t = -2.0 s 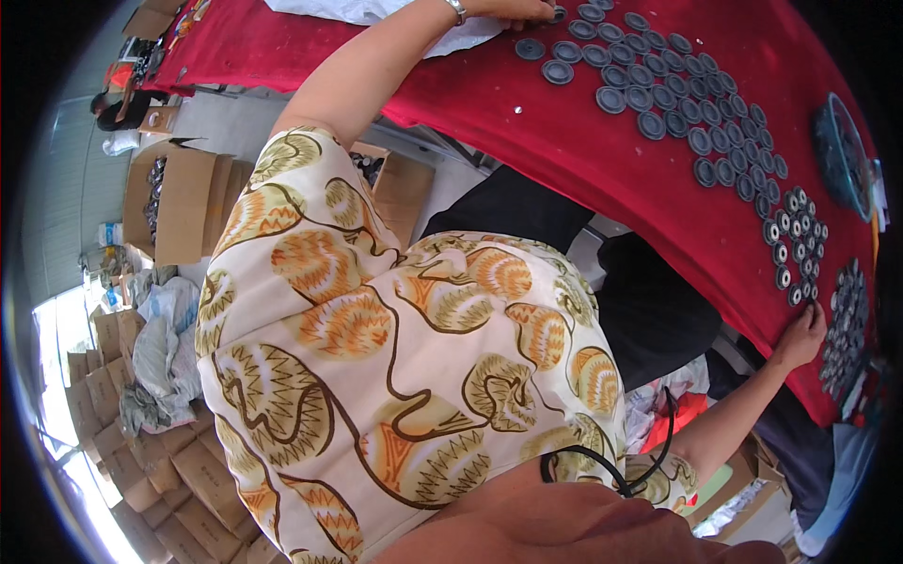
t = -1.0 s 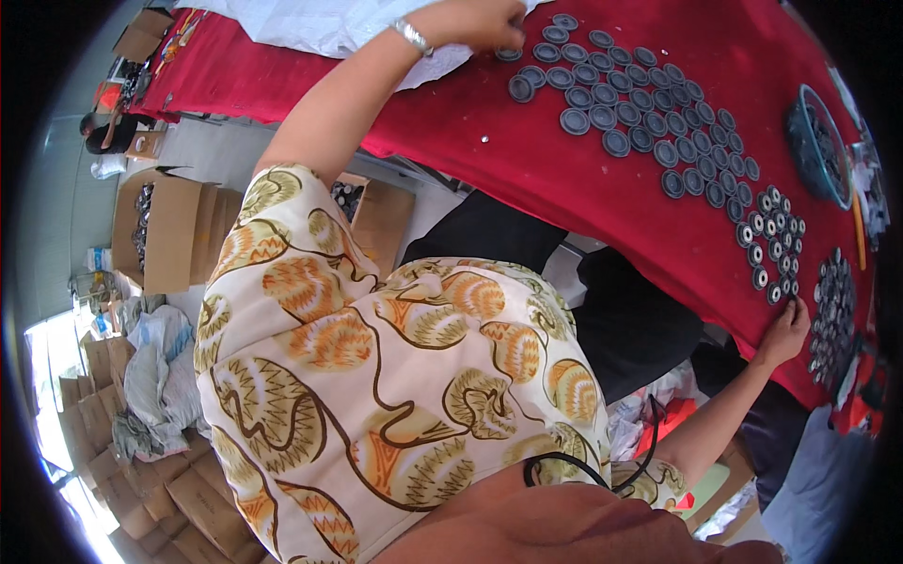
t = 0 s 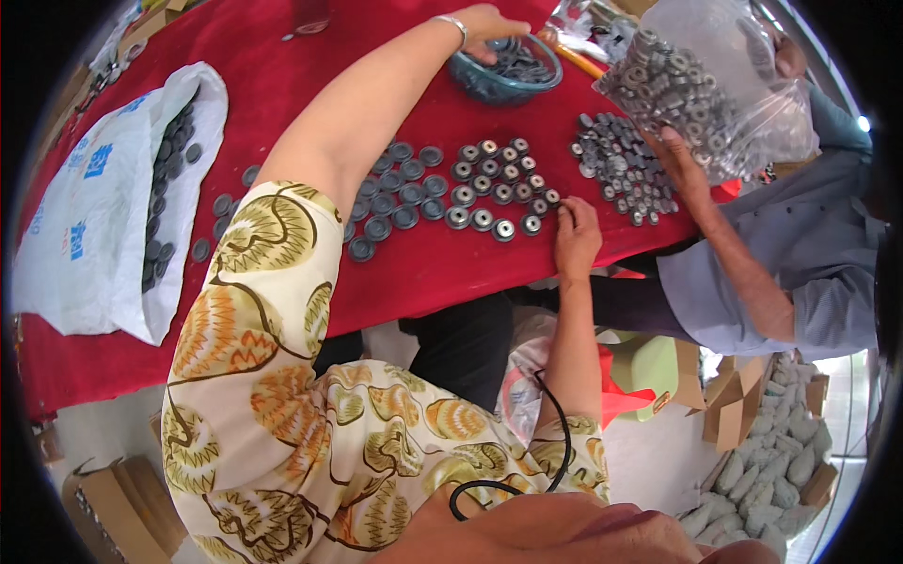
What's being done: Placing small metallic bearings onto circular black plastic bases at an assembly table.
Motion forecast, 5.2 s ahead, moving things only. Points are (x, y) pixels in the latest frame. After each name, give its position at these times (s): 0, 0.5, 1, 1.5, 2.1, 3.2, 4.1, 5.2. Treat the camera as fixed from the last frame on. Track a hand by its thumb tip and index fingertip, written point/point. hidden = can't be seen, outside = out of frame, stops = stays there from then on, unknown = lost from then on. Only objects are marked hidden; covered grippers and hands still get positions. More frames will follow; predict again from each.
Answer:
blue plastic bowl of dark parts: (506, 68) (502, 62) (486, 50) stops
clear plastic bag of bearings: (705, 92) (705, 92) (705, 92) (705, 92) (705, 92) (705, 92) (327, 41) (344, 47)
left hand: (527, 34)/(510, 38) (485, 91)/(482, 65) (249, 129)/(260, 118) outside/(346, 474) (347, 519)/(460, 426) (274, 133)/(285, 126) (357, 45)/(362, 50) (361, 41)/(361, 46)
right hand: (563, 210)/(564, 201) (561, 207)/(561, 200) (563, 205)/(564, 197) (565, 202)/(566, 195) (564, 206)/(565, 200) (572, 193)/(573, 184) (384, 53)/(382, 44) (370, 38)/(366, 32)

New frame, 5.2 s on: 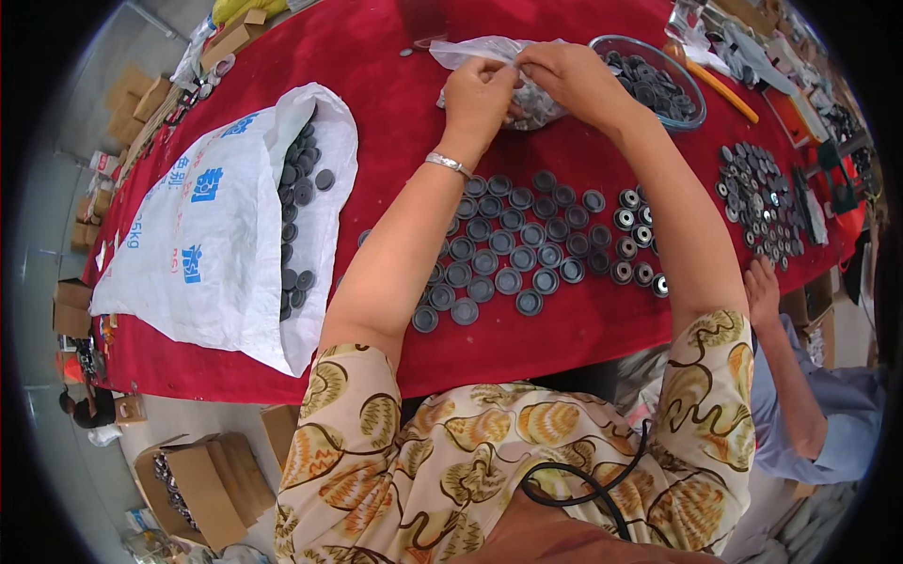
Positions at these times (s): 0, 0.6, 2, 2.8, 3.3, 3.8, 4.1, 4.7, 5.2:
clear plastic bag of bearings: (514, 85) (507, 84) (505, 78) (514, 73) (514, 118) stops
handful of metal bearings: hidden hidden hidden hidden hidden hidden (554, 89) (599, 238) (611, 275)
left hand: (515, 69)/(514, 73) (509, 70)/(508, 73) (480, 113)/(494, 123) (474, 86)/(493, 86) (502, 192)/(541, 203) (521, 205)/(557, 216) (521, 198)/(556, 212) (591, 212)/(616, 213) (604, 235)/(627, 247)
right hand: (525, 67)/(517, 58) (520, 72)/(525, 67) (558, 11)/(558, 0) (524, 108)/(511, 104) (489, 106)/(492, 78) (512, 79)/(511, 67) (519, 76)/(519, 77) (593, 248)/(600, 225) (625, 277)/(631, 254)

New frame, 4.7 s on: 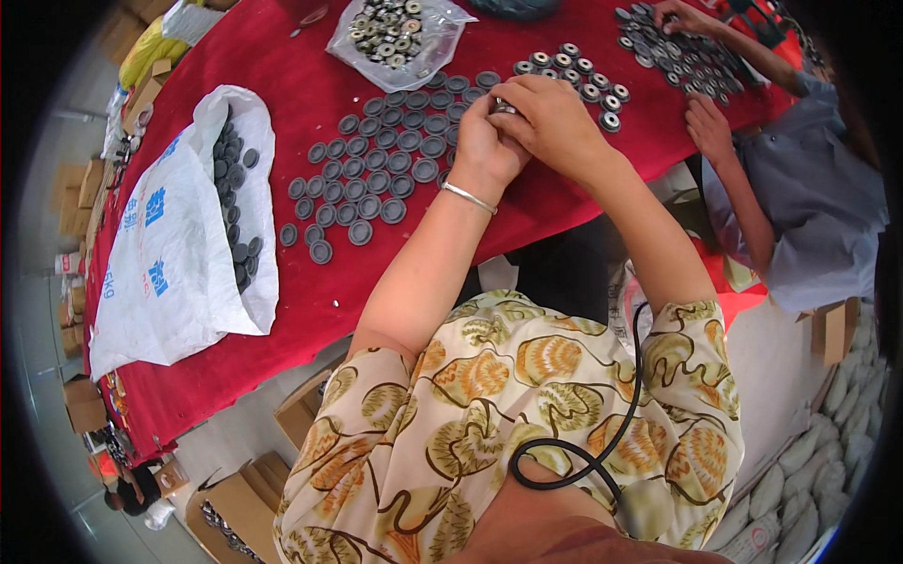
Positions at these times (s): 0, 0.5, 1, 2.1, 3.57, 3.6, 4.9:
handful of metal bearings: (504, 109) (527, 137) (495, 162) (444, 140) (461, 141) (462, 141) (482, 151)
small metal bearing: hidden hidden (558, 124) (506, 116) (511, 127) (511, 126) hidden
left hand: (490, 92)/(512, 83) (508, 106)/(536, 109) (484, 124)/(518, 138) (421, 113)/(458, 108) (433, 113)/(475, 111) (434, 113)/(476, 111) (465, 118)/(501, 120)
right hand: (498, 117)/(497, 95) (537, 131)/(536, 109) (559, 129)/(560, 116) (503, 125)/(506, 106) (527, 138)/(516, 115) (528, 139)/(516, 115) (503, 126)/(493, 107)

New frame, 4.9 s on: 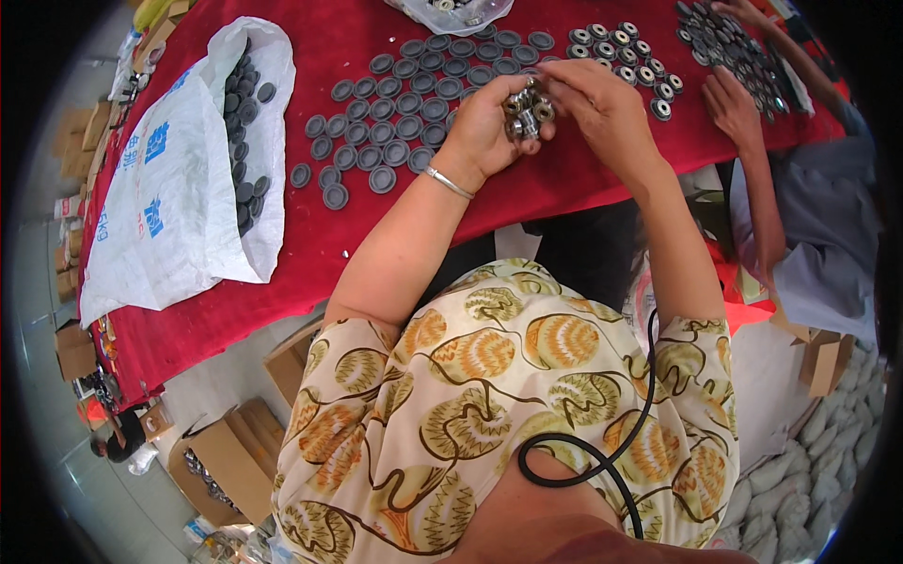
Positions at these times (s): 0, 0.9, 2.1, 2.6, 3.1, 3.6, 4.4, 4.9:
handful of metal bearings: (526, 111) (517, 115) (509, 114) (488, 93) (488, 93) (499, 90) (508, 101) (505, 103)
small metal bearing: (542, 82) (554, 68) (551, 72) (552, 65) stops
small metal bearing: hidden hidden hidden hidden hidden (537, 57) (543, 46) (543, 39)
left hand: (514, 74)/(552, 84) (504, 74)/(544, 83) (492, 75)/(530, 81) (461, 62)/(507, 61) (459, 63)/(506, 60) (471, 64)/(512, 59) (486, 69)/(520, 68) (482, 70)/(521, 71)
right hand: (555, 90)/(547, 68) (562, 61)/(555, 53) (558, 83)/(554, 77) (590, 56)/(574, 33) (592, 87)/(558, 65) (548, 69)/(539, 51) (556, 61)/(552, 45) (554, 44)/(550, 32)

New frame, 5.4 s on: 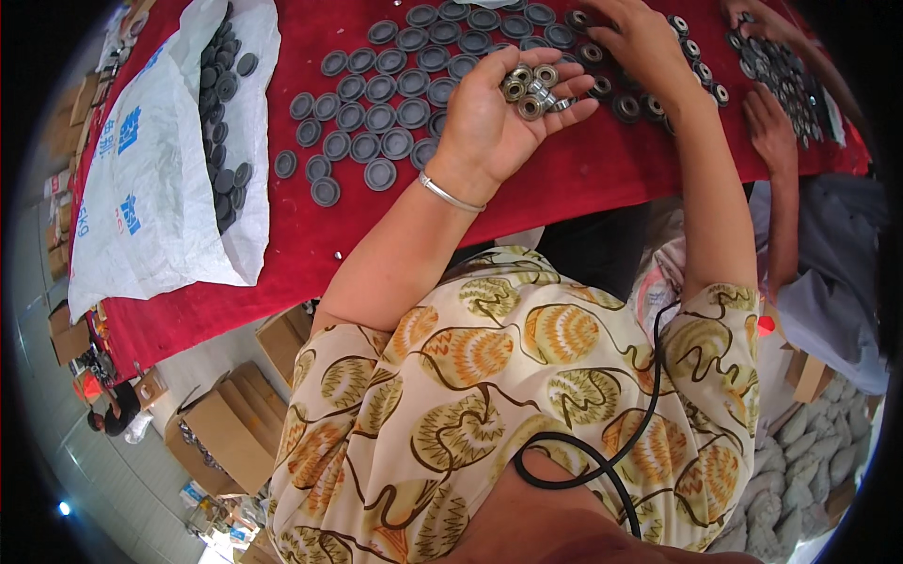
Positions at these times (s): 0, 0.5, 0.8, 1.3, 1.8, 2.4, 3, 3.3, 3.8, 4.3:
small metal bearing: hidden hidden (554, 72) (568, 20) (539, 8) stops
small metal bearing: hidden hidden hidden hidden hidden hidden hidden (560, 81) (582, 50) (561, 35)
right hand: (599, 28)/(589, 8) (593, 34)/(581, 16) (568, 91)/(561, 70) (577, 24)/(565, 2) (544, 14)/(544, 6) (571, 29)/(552, 9) (567, 20)/(556, 1) (569, 86)/(561, 67) (584, 62)/(579, 36) (570, 43)/(573, 27)

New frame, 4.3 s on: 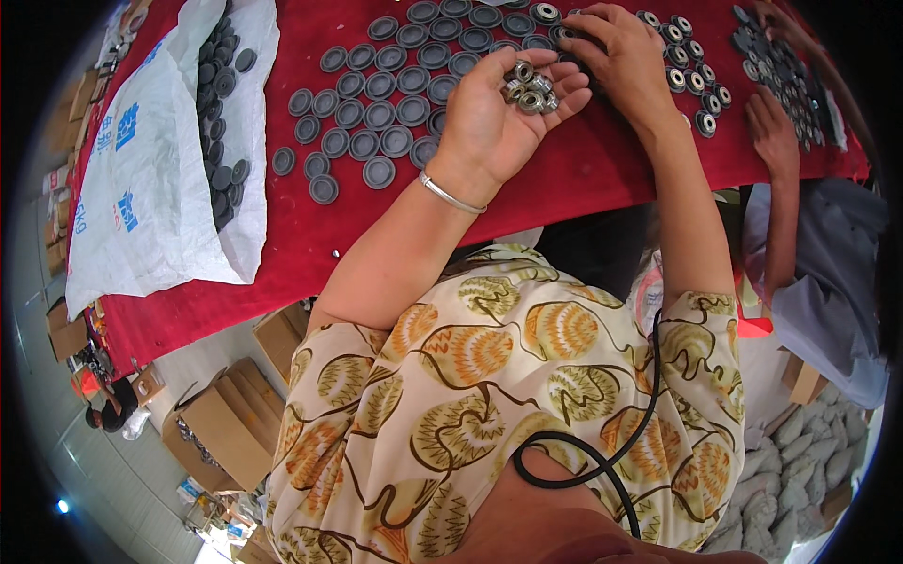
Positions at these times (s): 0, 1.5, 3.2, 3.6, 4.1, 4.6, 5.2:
handful of metal bearings: (529, 87) (498, 56) (484, 53) (505, 50) (494, 50) (462, 43) (467, 47)
small metal bearing: hidden (591, 49) (566, 60) (572, 60) (570, 62) hidden hidden
left hand: (502, 53)/(551, 58) (458, 26)/(513, 25) (440, 27)/(493, 24) (450, 17)/(521, 18) (451, 17)/(507, 21) (413, 15)/(464, 11) (415, 17)/(469, 14)
right hand: (572, 42)/(575, 25) (582, 55)/(570, 27) (587, 91)/(573, 62) (574, 75)/(567, 43) (592, 78)/(593, 52) (568, 47)/(567, 26) (552, 44)/(552, 26)

